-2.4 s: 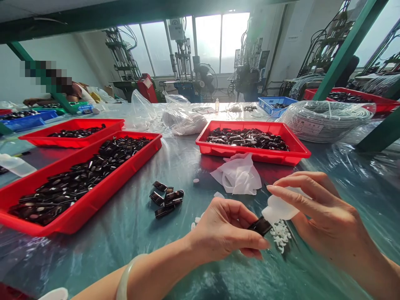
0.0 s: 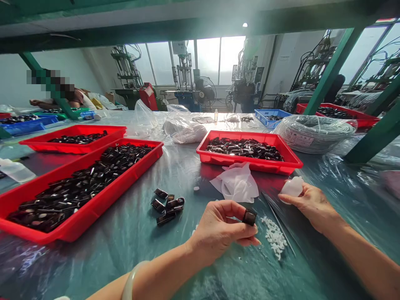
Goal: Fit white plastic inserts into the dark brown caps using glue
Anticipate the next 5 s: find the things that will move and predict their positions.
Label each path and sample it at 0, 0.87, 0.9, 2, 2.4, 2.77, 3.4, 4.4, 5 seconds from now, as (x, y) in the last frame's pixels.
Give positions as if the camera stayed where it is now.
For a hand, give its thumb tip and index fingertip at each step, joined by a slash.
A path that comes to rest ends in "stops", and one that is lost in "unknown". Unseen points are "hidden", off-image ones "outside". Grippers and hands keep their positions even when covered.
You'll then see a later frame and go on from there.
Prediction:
dark brown cap: (249, 217) (227, 190) (226, 189) (234, 199) (236, 201) (241, 207) (250, 221) (250, 223) (244, 211)
white plastic insert: hidden hidden hidden hidden (246, 238) (253, 211) (252, 211) hidden hidden
left hand: (265, 230)/(252, 222) (239, 198)/(232, 196) (238, 197)/(231, 195) (248, 208)/(238, 203) (248, 211)/(239, 206) (254, 217)/(243, 212) (267, 233)/(252, 226) (263, 235)/(253, 231) (260, 223)/(242, 218)
right hand: (278, 193)/(284, 190) (285, 197)/(301, 173) (276, 206)/(281, 188) (246, 250)/(231, 247) (253, 243)/(244, 247) (256, 218)/(255, 215) (257, 218)/(255, 219) (259, 221)/(250, 224) (263, 215)/(264, 225)

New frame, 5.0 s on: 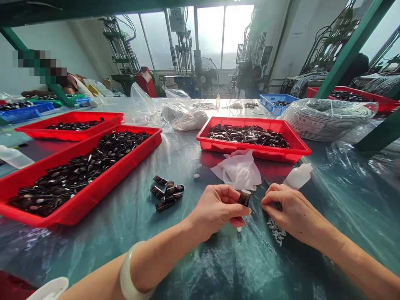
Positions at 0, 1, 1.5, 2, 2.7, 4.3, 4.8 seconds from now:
dark brown cap: (244, 198) (252, 212) (252, 212) (249, 207) (243, 193) hidden hidden
left hand: (261, 211)/(242, 205) (266, 223)/(253, 218) (260, 224)/(252, 219) (263, 219)/(250, 215) (256, 204)/(246, 200) unknown
right hand: (264, 202)/(265, 212) (262, 205)/(263, 214) (259, 202)/(260, 211) (259, 209)/(252, 204) (258, 206)/(250, 185) (254, 211)/(248, 199) (256, 211)/(248, 200)

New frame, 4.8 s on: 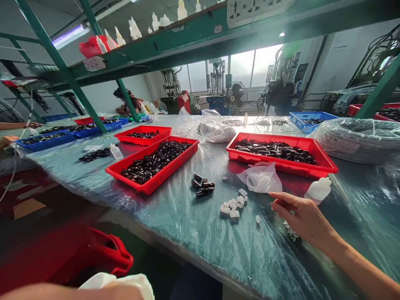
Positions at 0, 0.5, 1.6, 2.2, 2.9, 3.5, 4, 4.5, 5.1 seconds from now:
dark brown cap: hidden hidden (244, 188) (270, 186) (271, 185) (265, 181) (266, 183) (275, 196) (277, 199)
translucent white glue bottle: (318, 191) (318, 191) (318, 191) (318, 191) (318, 191) (318, 191) (317, 185) (300, 186) (295, 190)
right hand: (273, 203)/(268, 197) (271, 203)/(266, 197) (267, 206)/(261, 199) (270, 197)/(266, 201) (270, 196)/(266, 199) (292, 185)/(293, 178) (302, 180)/(308, 182) (308, 185)/(292, 170) (307, 184)/(286, 175)

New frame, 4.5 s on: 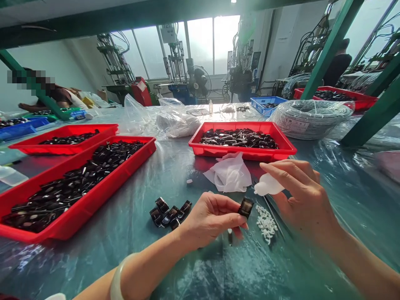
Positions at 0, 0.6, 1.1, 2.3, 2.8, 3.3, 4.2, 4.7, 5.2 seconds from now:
dark brown cap: (246, 208) (248, 211) (249, 216) (250, 220) (250, 218) (251, 219) (252, 224) (250, 222) (250, 221)
translucent white glue bottle: (270, 185) (265, 193) (265, 195) (269, 202) (270, 201) (270, 200) (271, 201) (267, 200) (267, 200)
left hand: (250, 218)/(252, 218) (252, 223)/(253, 222) (252, 228)/(253, 228) (253, 230)/(253, 231) (250, 228)/(252, 230) (251, 230)/(253, 232) (253, 236)/(254, 216) (259, 234)/(251, 225) (257, 233)/(250, 222)
right hand: (277, 183)/(260, 169) (278, 184)/(255, 177) (273, 186)/(254, 181) (271, 189)/(255, 187) (273, 188)/(256, 187) (273, 188)/(257, 185) (273, 189)/(256, 187) (276, 188)/(256, 185) (277, 190)/(255, 186)

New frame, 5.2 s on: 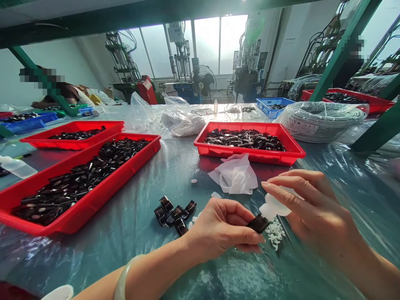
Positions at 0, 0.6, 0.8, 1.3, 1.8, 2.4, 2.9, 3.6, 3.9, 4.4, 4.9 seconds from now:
dark brown cap: (259, 224) (259, 225) (259, 226) (258, 225) (258, 226) (258, 225) (259, 227) (258, 225) (257, 222) (252, 218) (248, 211)
translucent white glue bottle: (278, 203) (276, 206) (276, 206) (276, 206) (277, 206) (278, 206) (279, 207) (278, 207) (278, 205) (280, 190) (292, 177)
left hand: (268, 237)/(259, 226) (268, 239)/(259, 229) (270, 241)/(262, 231) (267, 238)/(260, 228) (267, 238)/(260, 230) (267, 239)/(260, 230) (267, 241)/(260, 231) (266, 239)/(260, 230) (265, 236)/(258, 226) (262, 232)/(253, 219) (260, 224)/(248, 213)
right hand: (289, 193)/(266, 189) (288, 194)/(266, 192) (287, 195)/(264, 193) (288, 194)/(265, 192) (288, 195)/(266, 194) (291, 195)/(268, 194) (289, 195)/(267, 194) (290, 195)/(267, 194) (287, 194)/(264, 188) (264, 202)/(259, 181) (273, 179)/(277, 174)

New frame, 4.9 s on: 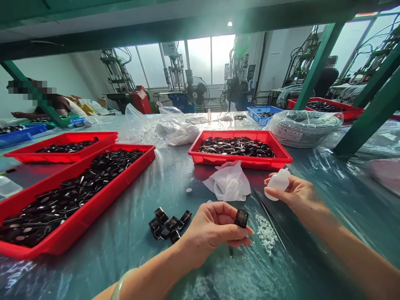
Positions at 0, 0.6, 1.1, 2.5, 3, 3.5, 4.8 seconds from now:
dark brown cap: (241, 218) (236, 212) (231, 205) (224, 196) (222, 194) (222, 193) (227, 200)
crumpled white tissue: (228, 182) (228, 182) (228, 182) (241, 219) (238, 204) (241, 198) (238, 202)
left hand: (252, 231)/(241, 221) (248, 222)/(238, 216) (242, 213)/(233, 209) (235, 201)/(226, 198) (233, 202)/(225, 197) (232, 201)/(225, 198) (236, 207)/(231, 202)

